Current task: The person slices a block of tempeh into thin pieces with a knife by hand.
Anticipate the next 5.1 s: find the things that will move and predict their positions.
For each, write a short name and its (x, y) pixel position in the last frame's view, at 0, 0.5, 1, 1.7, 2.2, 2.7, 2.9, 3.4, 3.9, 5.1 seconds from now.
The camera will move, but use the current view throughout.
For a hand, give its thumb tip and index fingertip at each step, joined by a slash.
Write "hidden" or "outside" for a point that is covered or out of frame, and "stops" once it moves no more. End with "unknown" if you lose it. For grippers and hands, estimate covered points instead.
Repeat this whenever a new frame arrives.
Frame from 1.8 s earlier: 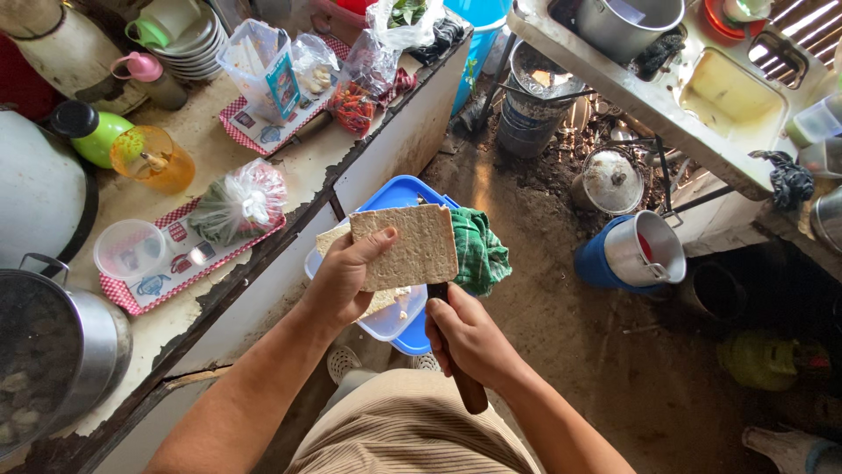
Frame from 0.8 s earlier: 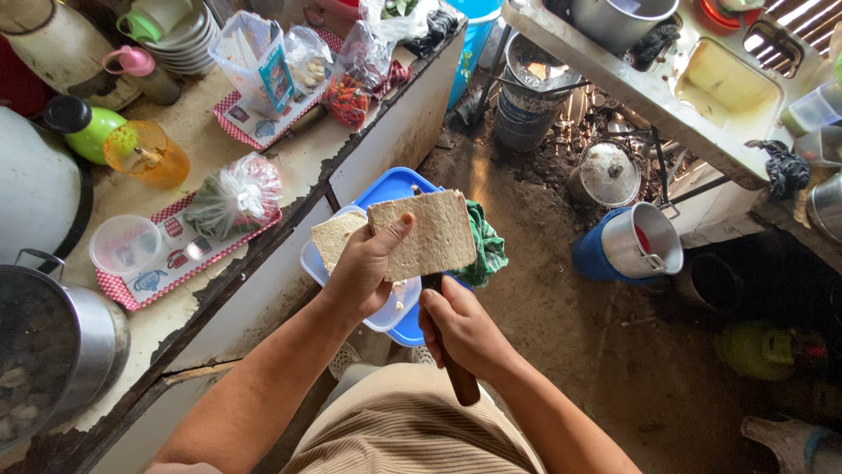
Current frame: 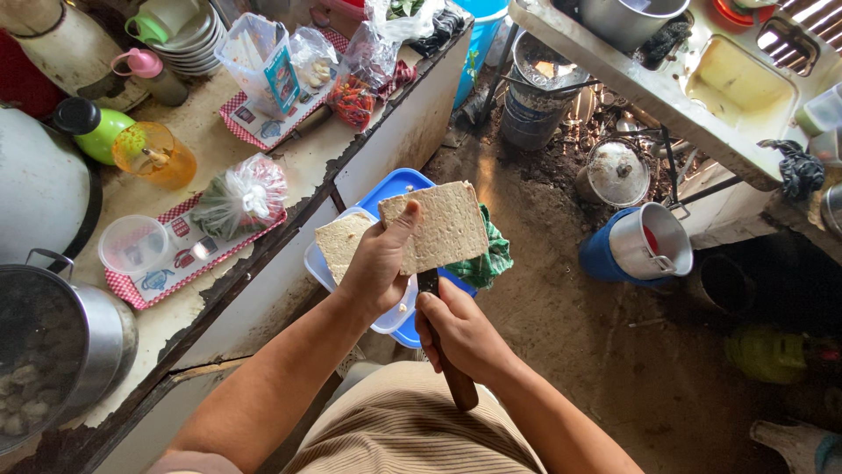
tempeh block: (434, 228) (436, 219) (433, 226) (439, 222) (427, 235) (355, 267) (328, 273) (313, 264) (337, 274) (334, 282)
knife with dark wooden handle: (430, 292) (428, 289) (441, 294) (430, 289) (411, 293) (373, 313) (378, 320) (421, 296) (418, 284) (405, 300)
left hand: (408, 205)/(428, 204) (411, 199)/(430, 196) (416, 204)/(442, 215) (420, 212)/(437, 210) (413, 232)/(433, 237) (339, 263)/(349, 253) (315, 269)/(329, 260) (287, 283)/(293, 254) (318, 266)/(329, 255) (314, 280)/(330, 265)
right hand: (422, 294)/(423, 310) (422, 292)/(419, 307) (437, 297)/(441, 314) (422, 286)/(421, 300) (403, 289)/(406, 307) (373, 315)/(381, 330) (380, 321)/(385, 335) (421, 295)/(422, 311) (411, 289)/(413, 301) (398, 303)/(401, 319)

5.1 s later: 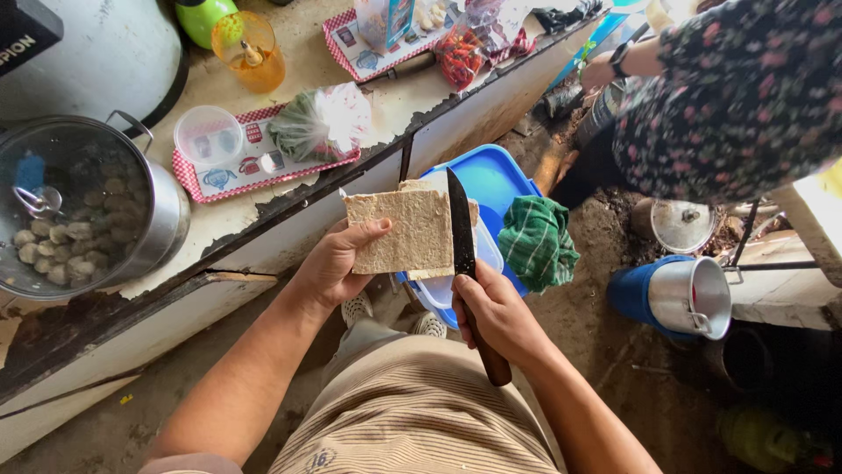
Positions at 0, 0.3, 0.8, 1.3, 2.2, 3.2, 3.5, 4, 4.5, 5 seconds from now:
tempeh block: (399, 232) (399, 236) (398, 237) (396, 232) (404, 231) (416, 232) (414, 227) (419, 225) (431, 228) (442, 220)
knife with dark wooden handle: (466, 274) (465, 277) (461, 284) (459, 278) (460, 275) (454, 278) (446, 273) stops
left hand: (382, 223)/(398, 214) (385, 226)/(399, 217) (384, 227)/(399, 216) (381, 225)/(394, 213) (389, 223)/(405, 214) (401, 220)/(420, 212) (397, 219)/(414, 209) (399, 216)/(417, 207) (414, 215)/(431, 205) (423, 207)/(438, 193)
right hand: (458, 275)/(455, 290) (458, 276)/(457, 296) (456, 285)/(457, 304) (452, 281)/(453, 296) (452, 276)/(454, 296) (449, 279)/(451, 300) (439, 273)/(443, 299) stops

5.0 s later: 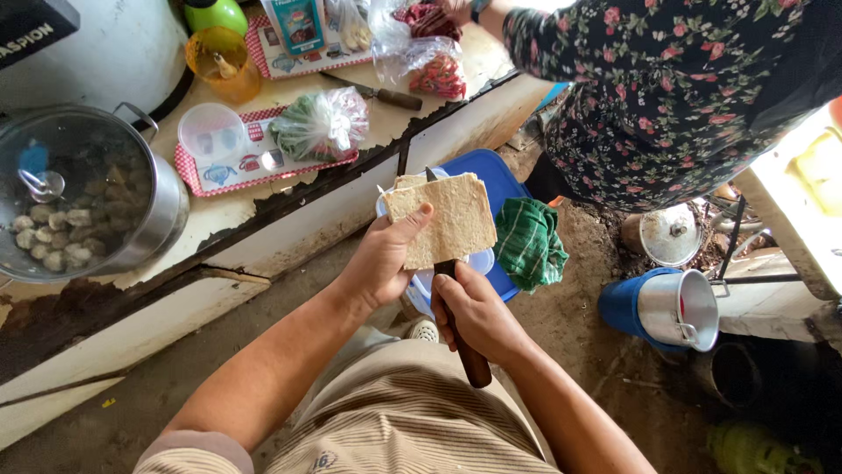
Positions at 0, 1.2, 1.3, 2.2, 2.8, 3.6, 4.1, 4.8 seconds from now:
tempeh block: (441, 221) (427, 214) (421, 214) (405, 198) (378, 214) (380, 219) (391, 235) (389, 220)
knife with dark wooden handle: (445, 274) (439, 280) (433, 277) (418, 276) (400, 291) (389, 296) (399, 296) (402, 293)
left hand: (423, 207)/(438, 196) (394, 185)/(419, 193) (412, 194)/(437, 208) (388, 187)/(410, 190) (357, 211)/(383, 208) (369, 227)/(380, 207) (366, 224)/(397, 222) (372, 207)/(389, 197)
right hand: (439, 275)/(440, 296) (434, 281)/(442, 307) (430, 281)/(435, 299) (414, 280)/(416, 298) (397, 297)/(401, 314) (381, 296)/(383, 313) (398, 302)/(406, 322) (398, 295)/(402, 311)

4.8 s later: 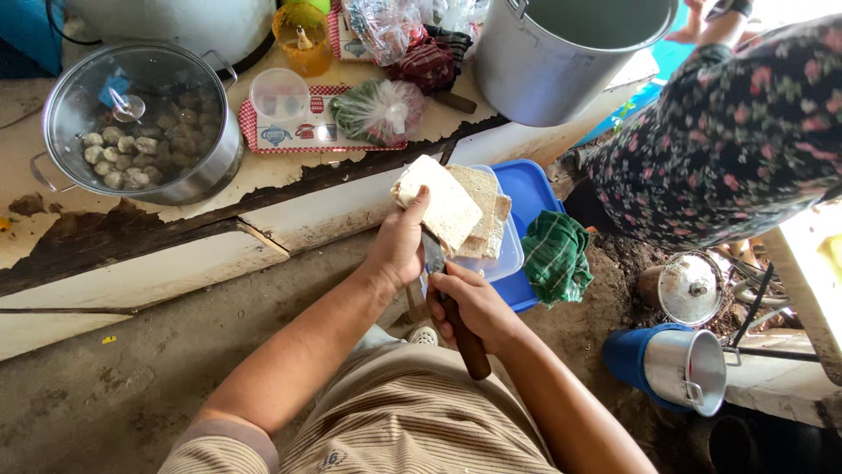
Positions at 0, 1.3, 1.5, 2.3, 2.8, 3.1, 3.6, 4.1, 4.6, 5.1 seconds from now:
tempeh block: (435, 205) (434, 223) (438, 234) (409, 218) (412, 216) (416, 214) (437, 208) (455, 206) (463, 207) (475, 206)
knife with dark wooden handle: (438, 274) (506, 236) (506, 229) (478, 254) (475, 257) (478, 256) (492, 259) (501, 261) stops
left hand: (423, 189)/(439, 185) (400, 211)/(423, 204) (410, 215)/(430, 210) (391, 210)/(409, 210) (397, 207)/(414, 206) (402, 206)/(420, 204) (429, 194)/(447, 196) (448, 193)/(469, 197) (456, 197)/(476, 203) (471, 195)/(491, 201)
right hand: (434, 275)/(435, 291) (479, 238)/(491, 232) (480, 234)/(490, 231) (474, 256)/(466, 271) (470, 261)/(464, 275) (472, 261)/(466, 276) (487, 260)/(479, 276) (496, 259)/(490, 278) stops

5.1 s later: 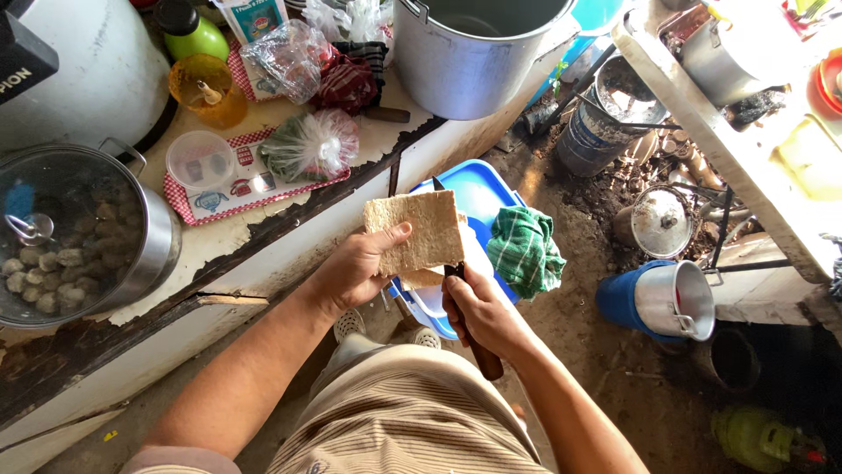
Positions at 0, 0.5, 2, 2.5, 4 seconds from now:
tempeh block: (413, 233) (427, 226) (480, 219) (500, 223) (501, 193)
knife with dark wooden handle: (454, 275) (457, 272) (486, 274) (502, 281) (511, 290)
left hand: (404, 224)/(428, 222) (418, 219)/(439, 216) (469, 208)/(488, 208) (488, 211)/(502, 211) (489, 172)/(506, 178)
right hand: (449, 276)/(448, 296) (453, 273)/(452, 291) (478, 276)/(475, 287) (495, 283)/(491, 297) (505, 293)/(499, 307)

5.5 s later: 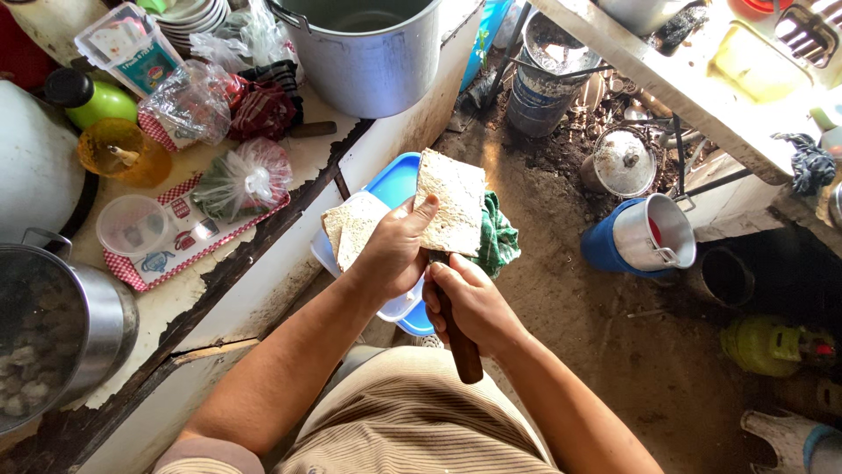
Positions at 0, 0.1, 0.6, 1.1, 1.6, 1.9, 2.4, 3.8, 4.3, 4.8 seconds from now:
tempeh block: (450, 203) (449, 201) (445, 202) (431, 196) (417, 191) (398, 202) (364, 250) (428, 235) (405, 230) (403, 230)
knife with dark wooden handle: (439, 270) (438, 269) (434, 271) (441, 270) (424, 261) (408, 269) (467, 306) (504, 241) (476, 275) (470, 278)
left hand: (430, 196)/(451, 191) (430, 196)/(450, 194) (432, 204)/(457, 214) (408, 169)/(437, 170) (396, 173)/(428, 179) (377, 187)/(403, 190) (344, 223)/(365, 228) (408, 234)/(432, 223) (390, 225)/(411, 211) (388, 225)/(405, 208)
right hand: (433, 265)/(432, 279) (432, 264)/(430, 277) (426, 266)/(427, 285) (438, 275)/(436, 288) (418, 261)/(414, 273) (406, 272)/(406, 294) (465, 309)/(470, 326) (465, 257)/(481, 250) (469, 283)/(463, 295) (464, 288)/(458, 300)

